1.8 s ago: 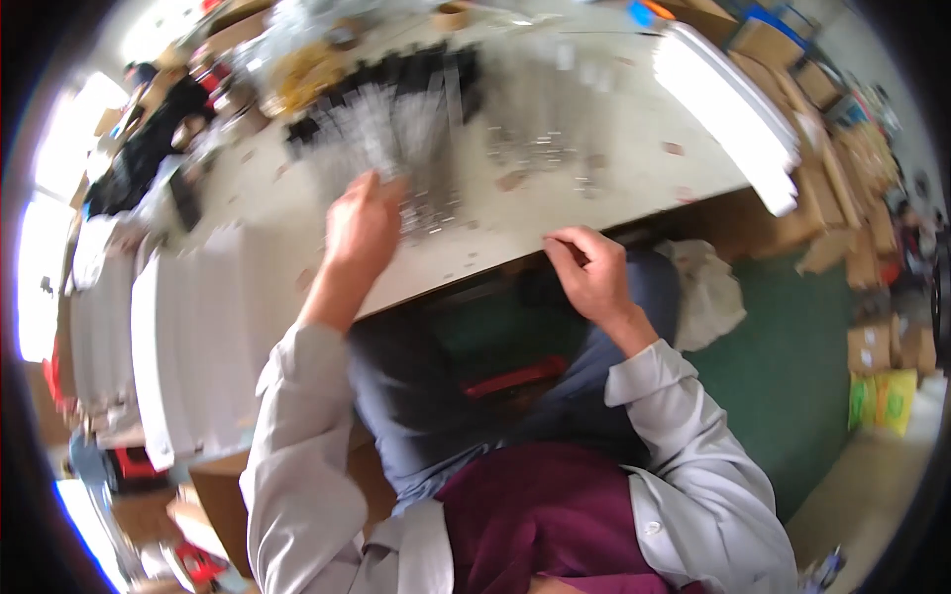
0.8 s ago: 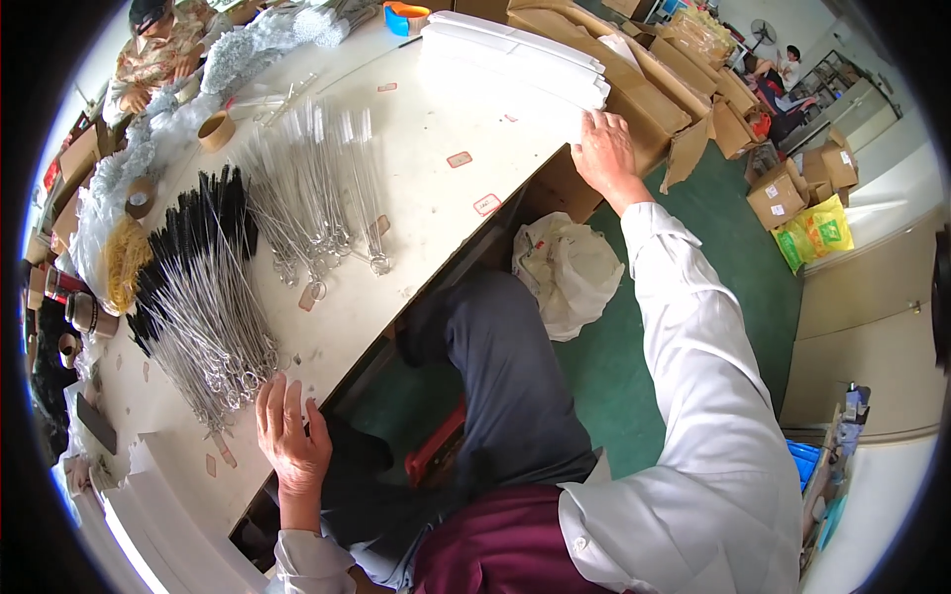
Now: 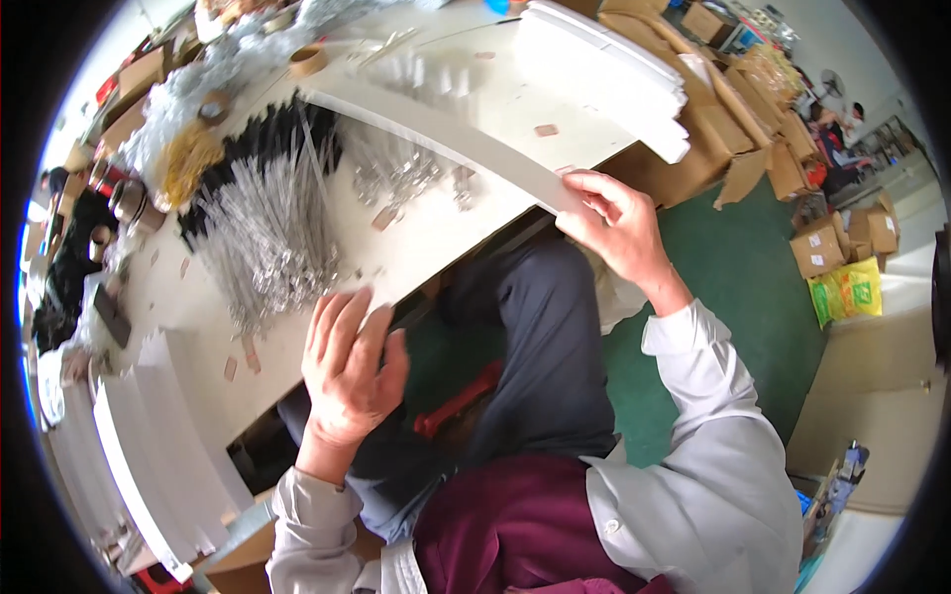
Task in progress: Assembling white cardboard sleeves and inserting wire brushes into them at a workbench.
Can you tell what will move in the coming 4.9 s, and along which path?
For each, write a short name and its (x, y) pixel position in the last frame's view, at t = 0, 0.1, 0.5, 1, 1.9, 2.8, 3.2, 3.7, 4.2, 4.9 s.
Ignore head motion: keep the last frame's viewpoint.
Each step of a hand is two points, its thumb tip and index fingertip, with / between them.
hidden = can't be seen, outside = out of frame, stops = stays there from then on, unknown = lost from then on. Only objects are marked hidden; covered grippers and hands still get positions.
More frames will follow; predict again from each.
white cardboard sleeve box: (446, 137) (404, 212) (365, 348) (346, 396) (360, 417) (380, 395) (346, 351) (325, 326) (338, 326) (362, 418)
left hand: (386, 336)/(385, 306) (414, 339)/(405, 286) (406, 362)/(399, 298) (395, 373)/(381, 327) (410, 404)/(394, 358) (403, 411)/(380, 364) (355, 379)/(323, 338) (340, 340)/(305, 307) (341, 364)/(297, 328) (385, 430)/(351, 382)
right hand: (561, 218)/(564, 184) (534, 269)/(541, 216) (476, 347)/(452, 304) (444, 350)/(443, 307) (444, 348)/(439, 356) (436, 387)/(395, 349) (399, 337)/(369, 297) (384, 305)/(349, 277) (402, 303)/(376, 257) (414, 356)/(386, 344)

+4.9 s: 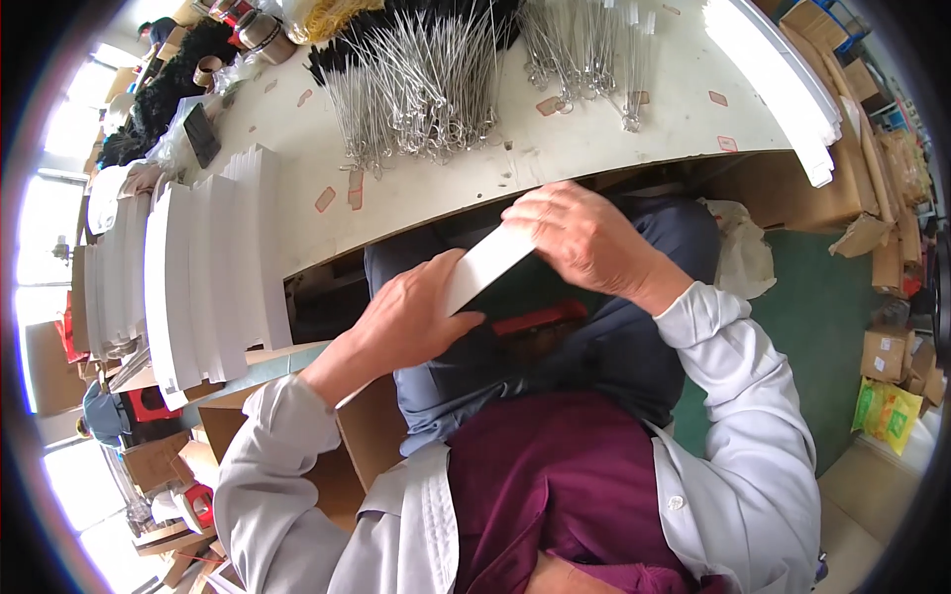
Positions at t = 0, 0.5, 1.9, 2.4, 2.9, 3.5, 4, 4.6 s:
white cardboard sleeve box: (453, 290) (475, 288) (496, 314) (506, 316) (503, 318) (494, 318) stops
left hand: (471, 310)/(456, 250) (496, 315)/(467, 263) (515, 323)/(487, 280) (522, 328)/(493, 289) (521, 330)/(494, 290) (512, 331)/(487, 288) stops
right hand: (534, 245)/(512, 223) (521, 279)/(527, 242) (508, 295)/(504, 290) (513, 297)/(517, 300) (511, 301)/(518, 304) (501, 323)/(498, 289) (498, 319)/(498, 285) (505, 310)/(498, 286)

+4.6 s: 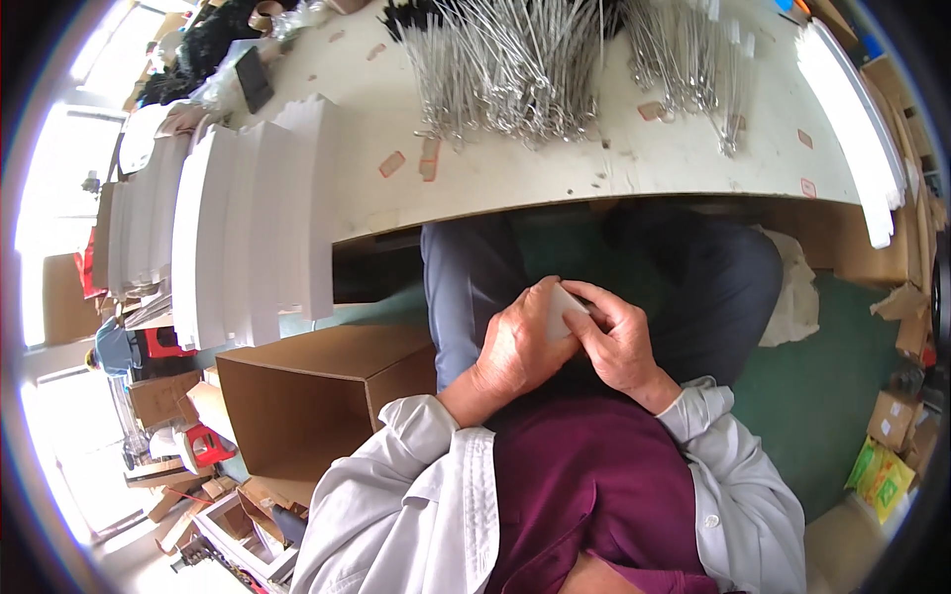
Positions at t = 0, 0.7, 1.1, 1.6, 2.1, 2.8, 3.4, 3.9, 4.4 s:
white cardboard sleeve box: (562, 312) (373, 182) stops
ring set of black-bristled wire brushes: hidden hidden hidden (392, 32) (379, 1) (611, 95) (672, 131) (680, 141) (669, 153)
left hand: (571, 327)/(555, 282) (390, 128)/(355, 139) (430, 108)/(419, 117) (410, 66)/(413, 72) (339, 45)/(355, 49) (556, 243)/(558, 230) (571, 239)/(581, 235) (561, 229)/(596, 240) (570, 242)/(593, 265)
right hand: (571, 311)/(567, 284) (641, 159)/(637, 149) (638, 160)/(637, 149) (615, 152)/(616, 135) (431, 143)/(432, 106) (619, 92)/(570, 92) (681, 128)/(645, 120) (688, 140)/(653, 127) (675, 154)/(636, 141)

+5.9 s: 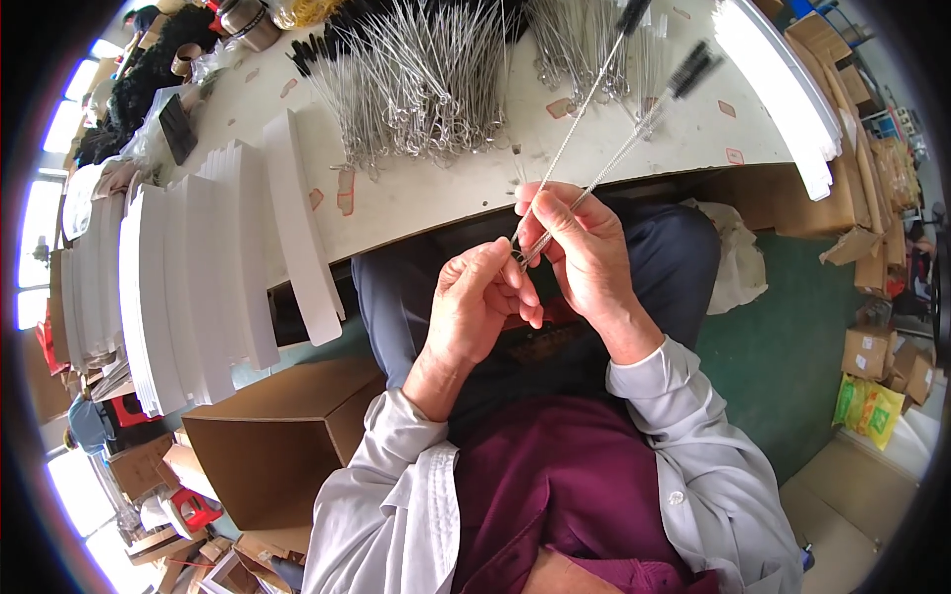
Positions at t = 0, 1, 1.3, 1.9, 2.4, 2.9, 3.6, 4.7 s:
ring set of black-bristled wire brushes: (594, 160) (603, 112) (605, 92) (587, 94) (575, 88) (573, 89) (701, 117) (688, 113)
ring set of black-bristled wire brushes: hidden hidden hidden (426, 55) outside outside hidden hidden
left hand: (488, 239)/(511, 280) (527, 252)/(542, 256) (447, 124)/(437, 116) (436, 114)/(422, 117) (365, 19)/(359, 22) outside (557, 141)/(556, 122) (637, 118)/(627, 116)
right hand: (548, 197)/(525, 191) (609, 140)/(563, 133) (606, 124)/(581, 117) (596, 122)/(571, 117) (583, 121)/(559, 128) (579, 117)/(556, 122) (699, 127)/(680, 122) (688, 126)/(666, 126)

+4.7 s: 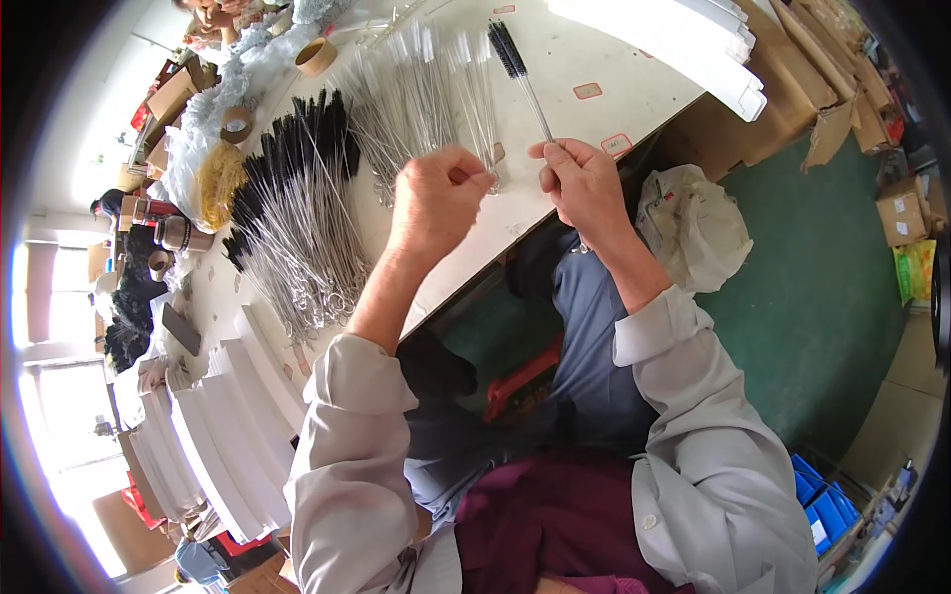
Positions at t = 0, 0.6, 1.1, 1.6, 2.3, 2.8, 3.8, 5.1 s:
ring set of black-bristled wire brushes: (545, 131) (509, 118) (483, 137) (473, 134) (314, 310) (400, 344) (401, 366) (414, 384)
ring set of white-bristled wire brushes: (478, 111) (428, 116) (391, 205) (279, 381) (361, 365) (395, 376) (402, 372) (413, 391)
left hand: (489, 179)/(481, 181) (420, 140)/(413, 147) (335, 288)/(329, 290) (122, 388)/(144, 376) (211, 350)/(228, 356) (277, 336)/(281, 342) (297, 344)/(299, 348) (291, 395)/(314, 381)
right hand: (550, 146)/(531, 159) (513, 121)/(495, 132) (472, 133)/(459, 145) (468, 132)/(460, 146) (376, 338)/(381, 361) (440, 362)/(438, 378) (457, 378)/(456, 386) (467, 398)/(478, 409)

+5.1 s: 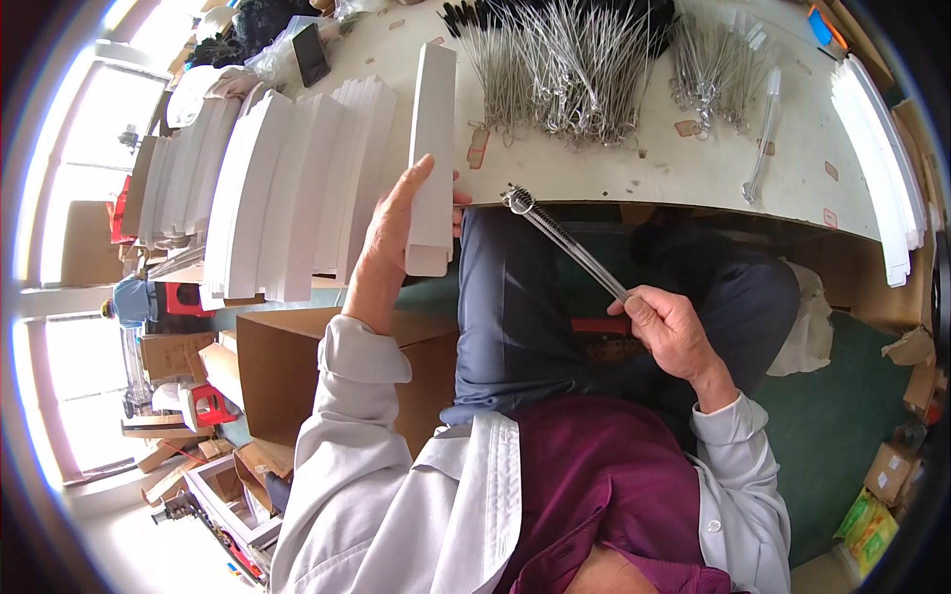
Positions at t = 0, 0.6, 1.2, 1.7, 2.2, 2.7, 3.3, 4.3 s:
white cardboard sleeve box: (432, 156) (382, 153) (433, 174) (441, 194) (520, 214) (526, 271) (536, 314) (582, 315)
ring set of black-bristled wire brushes: (580, 252) (556, 293) (565, 294) (571, 268) (630, 281) (634, 298) (631, 285) (617, 289)
ring set of white-bristled wire brushes: (576, 257) (553, 297) (565, 298) (577, 276) (628, 287) (635, 303) (627, 293) (618, 296)
left hand: (432, 172)/(455, 179) (432, 164)/(442, 145) (482, 188)/(504, 188) (470, 184)/(500, 190) (558, 231)/(589, 234) (564, 315)/(603, 254) (561, 326)/(574, 269) (586, 325)/(572, 284)
right hand: (629, 298)/(617, 317) (608, 331)/(599, 352) (600, 314)/(591, 343) (622, 291)/(622, 309) (594, 285)/(608, 283) (604, 312)/(620, 305) (655, 285)/(644, 270) (614, 296)/(621, 284)

